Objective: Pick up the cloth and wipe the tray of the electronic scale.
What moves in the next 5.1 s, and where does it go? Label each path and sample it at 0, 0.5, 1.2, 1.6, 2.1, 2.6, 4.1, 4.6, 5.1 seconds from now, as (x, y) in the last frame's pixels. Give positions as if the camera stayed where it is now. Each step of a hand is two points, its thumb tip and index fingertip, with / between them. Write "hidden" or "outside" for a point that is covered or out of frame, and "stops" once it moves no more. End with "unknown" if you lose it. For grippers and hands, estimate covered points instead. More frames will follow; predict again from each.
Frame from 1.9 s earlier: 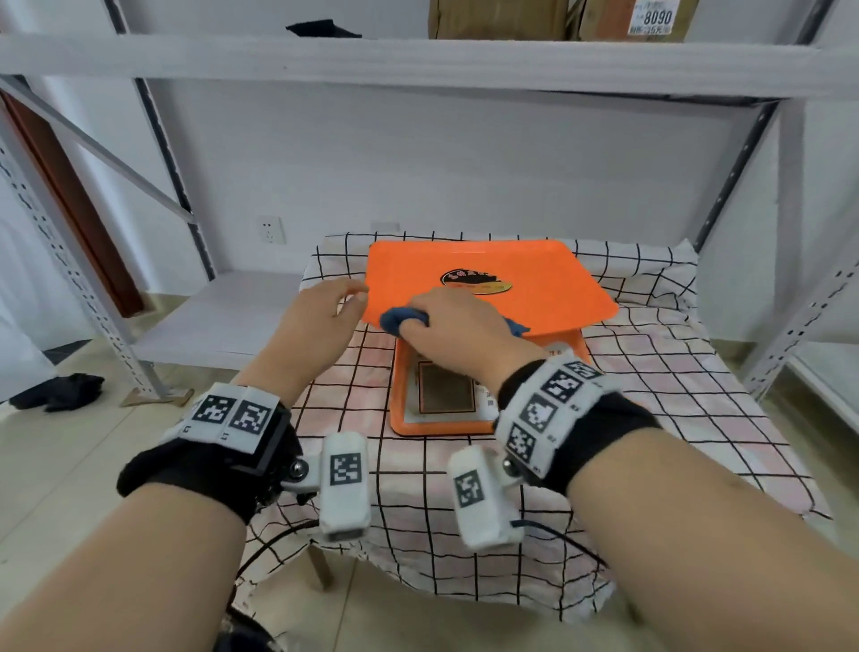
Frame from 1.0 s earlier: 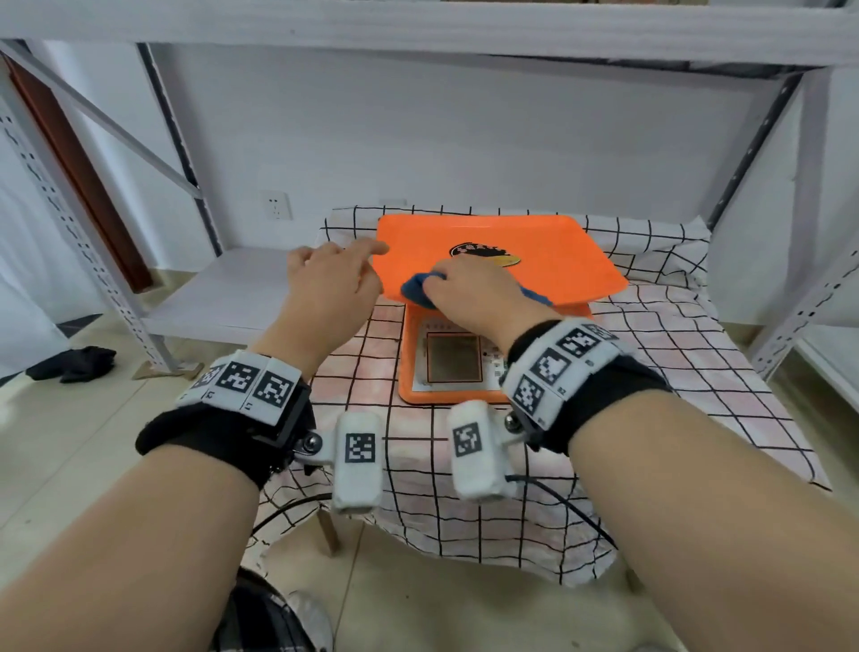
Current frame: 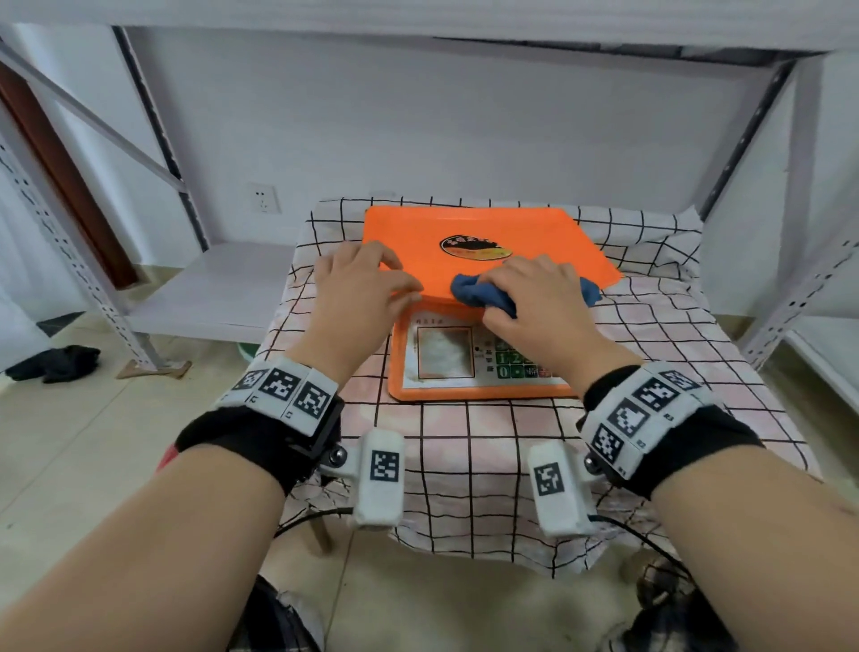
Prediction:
blue cloth: (483, 290) (494, 283) (491, 326) (546, 324) (552, 322) (543, 319) (559, 327) (561, 333) (578, 338)
left hand: (419, 288)/(419, 283) (413, 283)/(410, 286) (381, 320)/(377, 309) (389, 327)/(389, 326) (386, 319)/(388, 317) (391, 314)/(390, 312) (421, 304)/(403, 281) (438, 312)/(423, 272) (435, 312)/(425, 273)
right hand: (489, 303)/(478, 293) (499, 285)/(500, 291) (486, 359)/(490, 336) (547, 360)/(551, 326) (555, 358)/(557, 329) (556, 344)/(543, 332) (568, 347)/(552, 334) (571, 338)/(567, 346) (595, 341)/(593, 348)

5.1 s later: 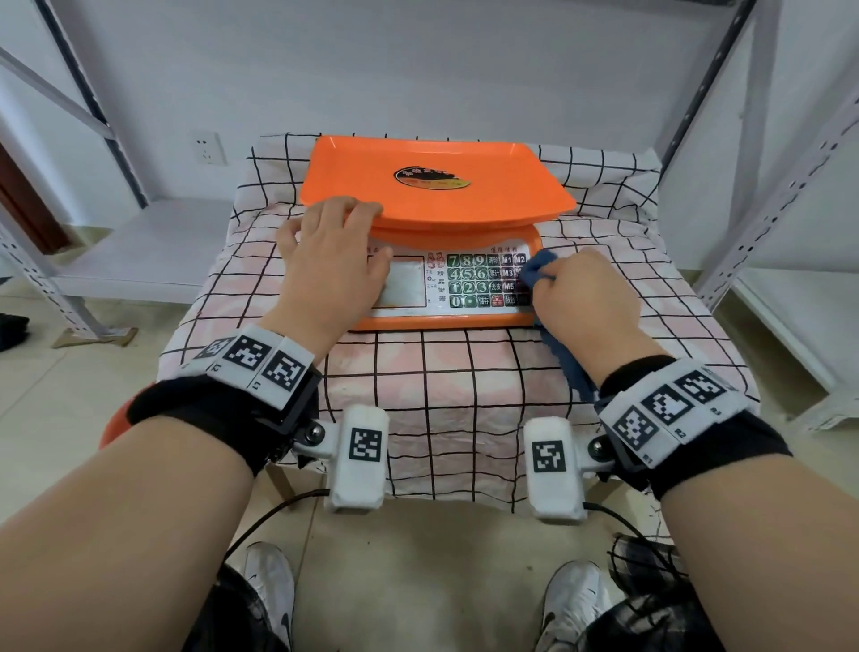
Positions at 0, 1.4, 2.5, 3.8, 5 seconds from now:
blue cloth: (536, 272) (428, 261) (363, 287) (364, 275) (354, 305)
left hand: (386, 244)/(374, 203) (345, 242)/(349, 200) (309, 249)/(306, 201) (306, 250)/(306, 206) (328, 255)/(327, 213)
right hand: (552, 272)/(551, 282) (430, 284)/(432, 266) (367, 270)/(368, 292) (374, 294)/(358, 283) (373, 318)/(362, 315)

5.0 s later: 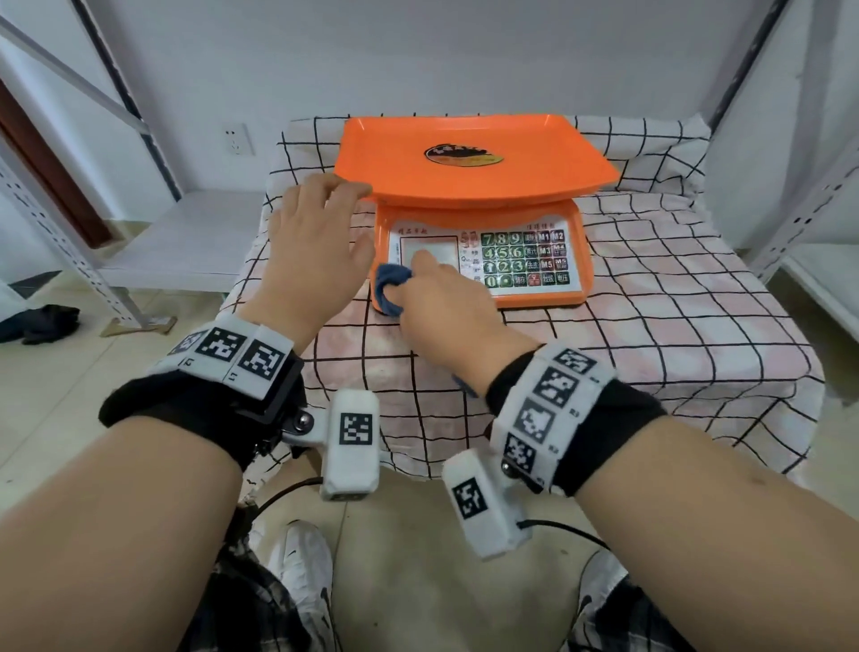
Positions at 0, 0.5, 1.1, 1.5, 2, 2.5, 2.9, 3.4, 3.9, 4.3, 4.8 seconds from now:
blue cloth: (389, 286) (512, 250) (556, 232) (569, 234) (580, 240) (574, 294) (549, 264) (516, 248) (474, 256) (566, 282) (583, 224)
orange electronic scale: (475, 203) (475, 203) (475, 203) (475, 203) (475, 203) (475, 203) (475, 203) (475, 203) (475, 203) (474, 200) (482, 186)
left hand: (364, 235)/(361, 193) (391, 231)/(386, 193) (410, 234)/(408, 195) (430, 231)/(430, 192) (436, 228)/(436, 187) (435, 226)/(436, 186) (386, 225)/(382, 185) (374, 220)/(372, 181) (377, 220)/(378, 180) (452, 199)/(451, 187) (459, 135)/(457, 138)
right hand: (409, 299)/(398, 297) (526, 254)/(505, 243) (565, 262)/(551, 243) (581, 263)/(557, 244) (591, 250)/(576, 248) (579, 301)/(571, 301) (554, 272)/(544, 270) (524, 261)/(516, 250) (477, 278)/(466, 260) (579, 229)/(551, 216) (602, 156)/(605, 166)

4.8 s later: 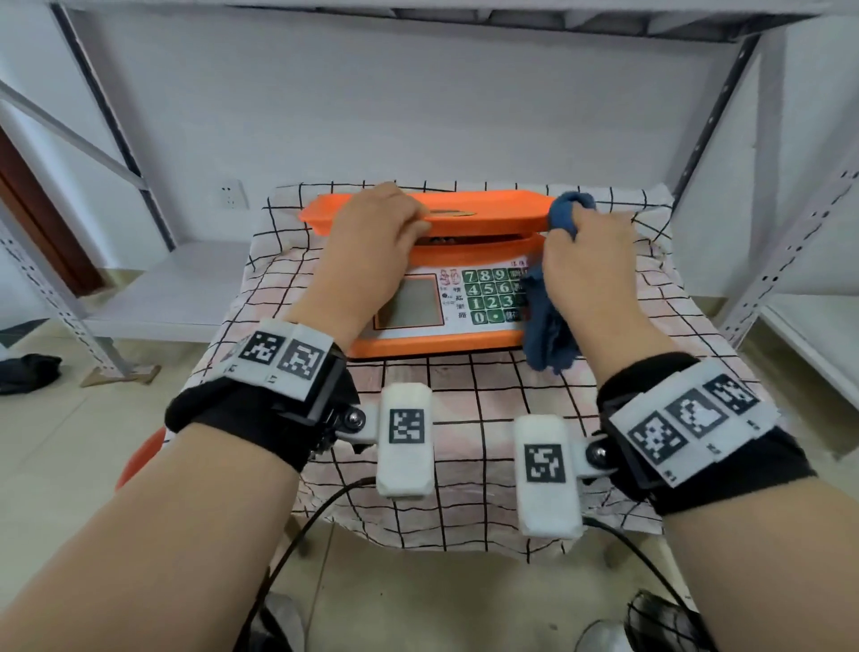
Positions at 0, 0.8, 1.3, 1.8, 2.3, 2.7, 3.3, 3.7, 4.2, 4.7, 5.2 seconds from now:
blue cloth: (546, 296) (547, 301) (548, 313) (524, 302) (524, 314) (523, 314) (460, 324) (527, 317) (489, 250) (457, 284) (526, 285)
orange electronic scale: (450, 258) (457, 267) (455, 274) (447, 270) (447, 274) (454, 276) (451, 274) (452, 275) (443, 279) (451, 277) (462, 282)
left hand: (424, 214)/(424, 215) (429, 226)/(428, 223) (437, 238)/(434, 237) (431, 230)/(431, 223) (436, 245)/(435, 242) (339, 268)/(337, 252) (333, 243)/(339, 246) (338, 242)/(341, 246) (338, 248)/(340, 246) (362, 254)/(364, 262) (364, 257)/(360, 263)
right hand: (561, 233)/(562, 244) (560, 254)/(564, 252) (555, 264)/(542, 272) (535, 252)/(532, 250) (521, 256)/(523, 232) (518, 255)/(518, 242) (450, 257)/(451, 246) (526, 255)/(537, 229) (509, 202)/(516, 180) (462, 288)/(436, 261) (534, 288)/(518, 269)

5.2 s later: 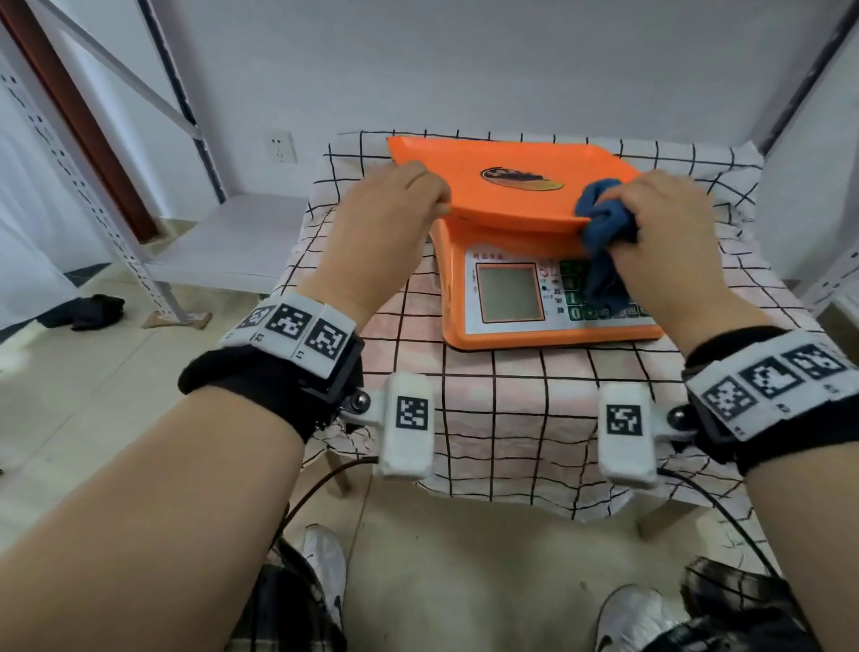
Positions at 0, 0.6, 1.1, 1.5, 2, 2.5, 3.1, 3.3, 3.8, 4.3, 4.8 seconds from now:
blue cloth: (605, 239) (521, 228) (493, 213) (596, 234) (509, 247) (513, 255) (589, 250) (618, 244) (569, 253) (644, 254) (498, 307)
left hand: (443, 200)/(435, 208) (422, 205)/(421, 198) (439, 196)/(450, 195) (436, 200)/(435, 196) (423, 223)/(423, 222) (413, 234)/(417, 232) (418, 234)/(414, 234) (418, 233)/(415, 234) (418, 233)/(418, 232) (437, 245)/(429, 239) (440, 247)/(432, 242)
right hand: (615, 243)/(597, 223) (528, 231)/(510, 208) (473, 210)/(501, 202) (589, 234)/(590, 220) (509, 248)/(510, 229) (509, 258)/(515, 237) (586, 254)/(579, 237) (609, 249)/(610, 226) (566, 247)/(575, 219) (622, 282)/(619, 270) (519, 341)/(488, 307)

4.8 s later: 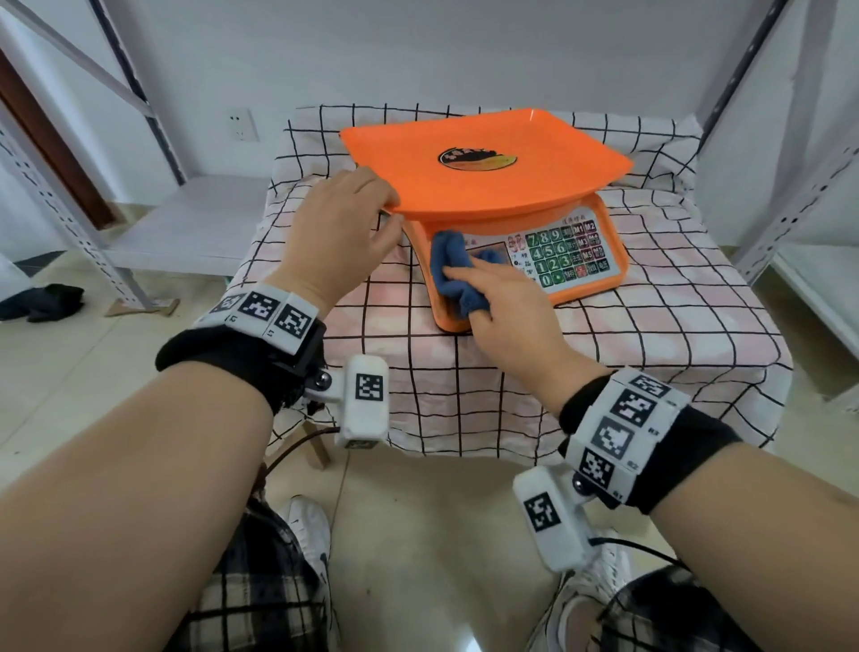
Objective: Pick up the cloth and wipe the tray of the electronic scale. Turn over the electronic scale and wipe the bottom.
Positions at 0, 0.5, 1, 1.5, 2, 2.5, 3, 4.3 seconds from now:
blue cloth: (455, 270) (526, 267) (477, 238) (522, 206) (553, 228) (553, 221) (571, 210) (402, 219)
orange electronic scale: (497, 207) (496, 204) (495, 198) (441, 165) (441, 191) (447, 176) (453, 185) (453, 185)
left hand: (398, 214)/(392, 211) (396, 211)/(391, 207) (391, 201)/(388, 201) (359, 142)/(363, 120) (385, 173)/(383, 160) (398, 223)/(347, 132) (335, 227)/(346, 192) (293, 221)/(314, 175)
right hand: (476, 301)/(446, 271) (545, 238)/(556, 235) (487, 195)/(518, 206) (508, 164)/(517, 159) (536, 159)/(539, 172) (541, 174)/(553, 173) (560, 160)/(558, 174) (322, 257)/(364, 216)

